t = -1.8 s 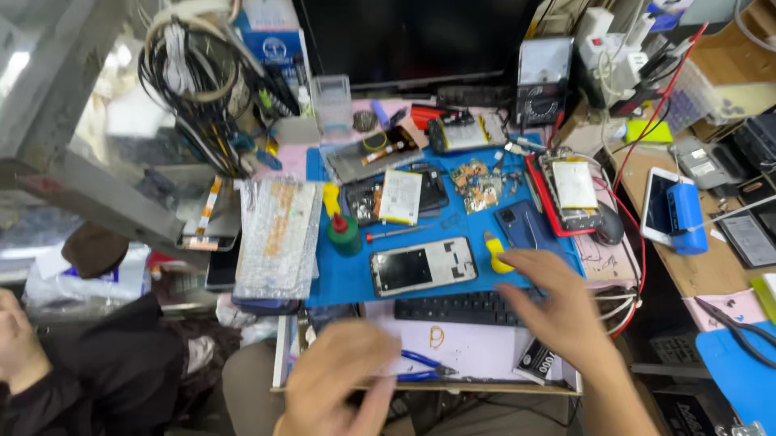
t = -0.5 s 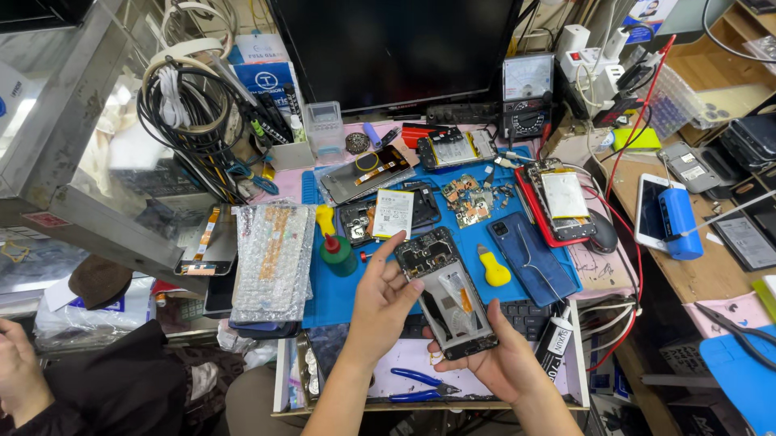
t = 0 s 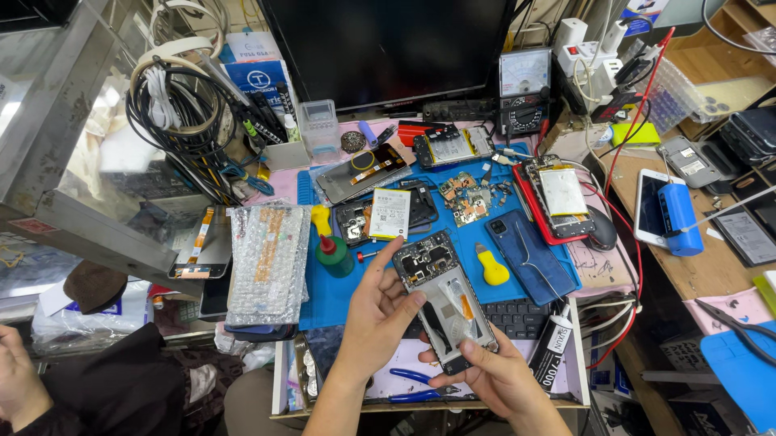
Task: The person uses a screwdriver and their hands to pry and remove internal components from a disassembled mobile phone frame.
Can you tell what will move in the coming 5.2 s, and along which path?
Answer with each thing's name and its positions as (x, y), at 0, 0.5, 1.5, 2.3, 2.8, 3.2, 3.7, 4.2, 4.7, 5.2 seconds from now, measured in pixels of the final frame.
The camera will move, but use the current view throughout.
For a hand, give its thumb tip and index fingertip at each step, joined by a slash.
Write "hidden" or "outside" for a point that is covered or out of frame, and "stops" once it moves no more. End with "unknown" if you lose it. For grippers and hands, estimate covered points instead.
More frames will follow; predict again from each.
disassembled phone frame: (445, 303) (445, 324) (425, 371) (423, 381) (425, 371) (423, 363) (425, 378) (424, 381) (424, 377) (425, 372)
left hand: (423, 296)/(402, 240) (425, 313)/(406, 252) (424, 350)/(425, 310) (419, 362)/(420, 325) (418, 346)/(415, 313) (420, 343)/(417, 310) (424, 355)/(423, 316) (420, 355)/(422, 320) (421, 354)/(422, 318) (418, 345)/(416, 312)
right hand: (468, 341)/(445, 314) (464, 348)/(447, 319) (451, 318)/(448, 306) (444, 331)/(447, 322) (456, 236)/(452, 231) (447, 303)/(444, 294) (446, 327)/(449, 321) (453, 324)/(457, 314) (443, 321)/(447, 315) (456, 261)/(459, 257)

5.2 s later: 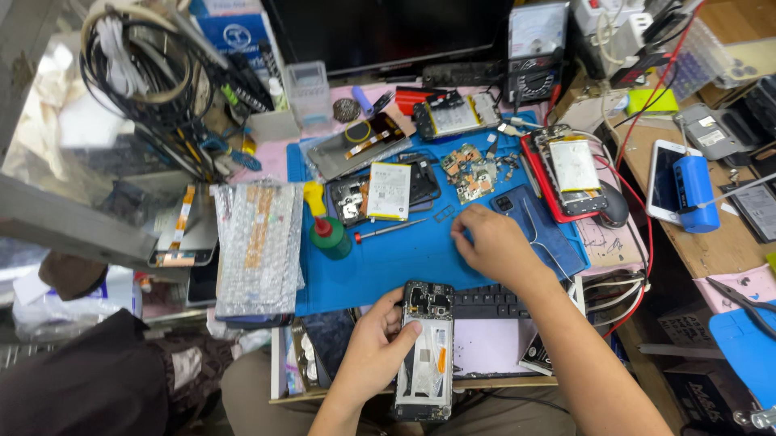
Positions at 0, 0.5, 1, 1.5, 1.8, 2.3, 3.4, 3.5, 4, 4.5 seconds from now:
disassembled phone frame: (426, 351) (412, 319) (424, 334) (428, 326) (431, 326) (431, 322) (431, 326) (431, 326) (434, 324) (421, 332)
left hand: (418, 324)/(414, 289) (407, 293)/(407, 258) (413, 313)/(408, 271) (419, 322)/(407, 278) (423, 324)/(410, 281) (422, 320)/(407, 276) (417, 320)/(402, 281) (419, 322)/(404, 281) (430, 327)/(411, 288) (405, 313)/(395, 276)
right hand: (456, 235)/(459, 230) (527, 242)/(529, 232) (467, 320)/(465, 293) (453, 307)/(456, 295) (453, 307)/(459, 297) (457, 301)/(460, 290) (464, 305)/(469, 292) (461, 305)/(467, 294) (453, 304)/(458, 306) (538, 251)/(550, 230)

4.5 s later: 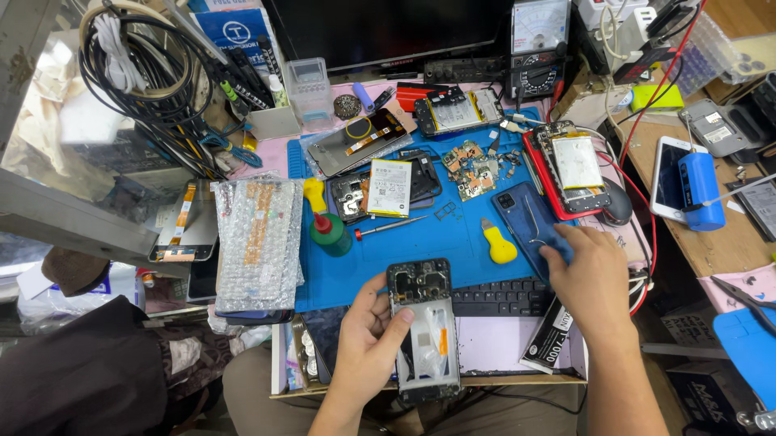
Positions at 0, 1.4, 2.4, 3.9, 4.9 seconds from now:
disassembled phone frame: (424, 331) (420, 339) (415, 354) (416, 278) (418, 288)
thin metal pry tool: hidden (498, 345) (492, 348) (498, 272) (492, 332)
left hand: (408, 311)/(399, 274) (405, 326)/(381, 265) (398, 325)/(379, 266) (415, 262)/(420, 212) (415, 269)/(421, 217)
right hand: (545, 249)/(557, 227) (496, 362)/(494, 328) (497, 369)/(486, 340) (488, 263)/(490, 256) (480, 291)/(471, 270)

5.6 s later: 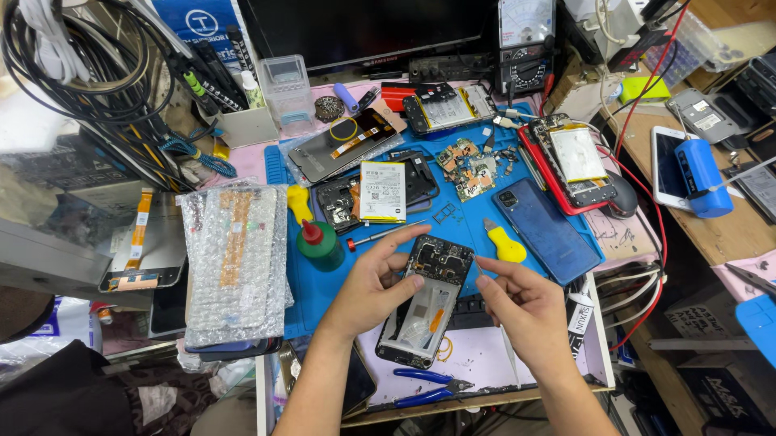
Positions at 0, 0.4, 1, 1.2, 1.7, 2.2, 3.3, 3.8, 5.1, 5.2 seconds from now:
disassembled phone frame: (424, 302) (422, 301) (418, 313) (417, 313) (426, 317) (418, 319) (416, 315) stops
thin metal pry tool: (501, 325) (503, 328) (535, 327) (528, 327) (511, 300) (503, 298) hidden hidden hidden hidden
left hand: (423, 283)/(426, 230) (423, 287)/(433, 235) (420, 294)/(429, 243) (420, 292)/(426, 241) (429, 313)/(442, 263) (418, 301)/(429, 246) (421, 296)/(432, 246) stops
right hand: (481, 284)/(478, 263) (481, 287)/(476, 271) (494, 298)/(479, 289) (492, 301)/(478, 287) (493, 288)/(485, 273) (490, 297)/(474, 275) (466, 286)/(477, 278) (457, 276)/(478, 271) (465, 283)/(466, 271) (463, 285)/(462, 273)

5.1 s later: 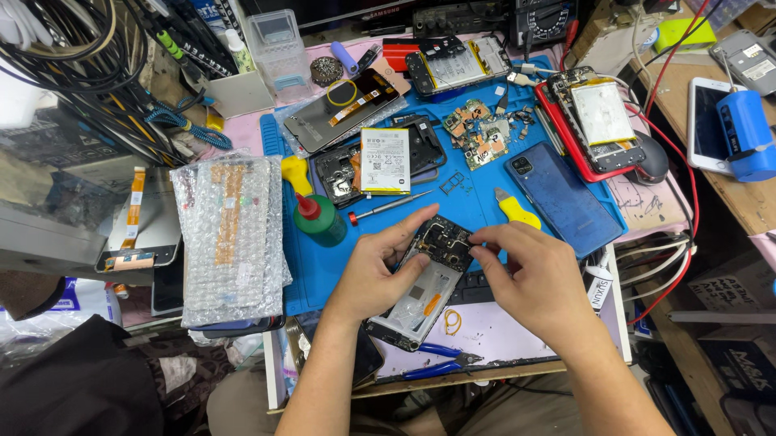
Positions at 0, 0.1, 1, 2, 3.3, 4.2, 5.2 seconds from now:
thin metal pry tool: hidden hidden hidden hidden (530, 294) (507, 295) (509, 271)
left hand: (426, 263)/(434, 209) (427, 263)/(435, 210) (429, 262)/(437, 210) (429, 262)/(428, 202) (425, 265)/(423, 197) (425, 260)/(423, 199) (423, 263)/(427, 205)
right hand: (475, 252)/(476, 239) (473, 254)/(472, 241) (467, 252)/(476, 245) (466, 264)/(467, 248) (532, 291)/(529, 228) (504, 294)/(492, 253) (510, 271)/(503, 252)

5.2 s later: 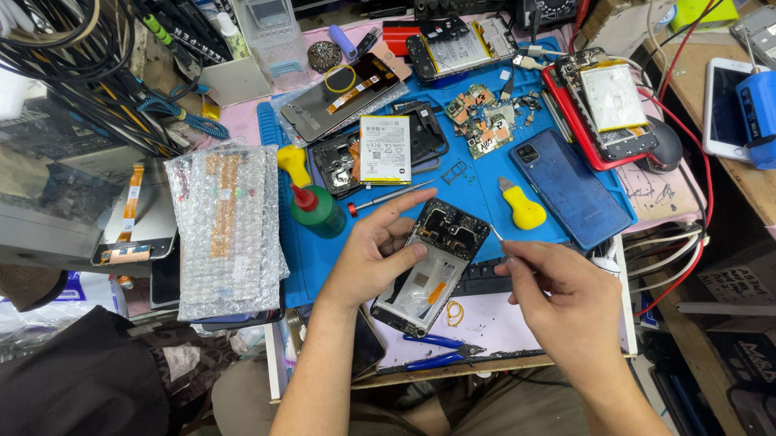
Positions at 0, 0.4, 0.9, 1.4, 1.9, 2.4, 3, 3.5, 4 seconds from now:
disassembled phone frame: (430, 268) (429, 270) (423, 278) (422, 283) (420, 283) (418, 287) stops
thin metal pry tool: (515, 262) (512, 268) (510, 266) (525, 262) (536, 253) (525, 254) stops
left hand: (426, 253)/(430, 193) (429, 258)/(438, 203) (426, 264)/(440, 214) (426, 260)/(438, 208) (422, 260)/(430, 201) (423, 259)/(432, 207) stops
right hand: (516, 262)/(509, 242) (513, 268)/(505, 249) (507, 262)/(500, 252) (500, 264)/(492, 243) (515, 258)/(513, 226) (528, 262)/(520, 248) (527, 260)/(519, 246) (525, 263)/(522, 248) (533, 263)/(524, 250)

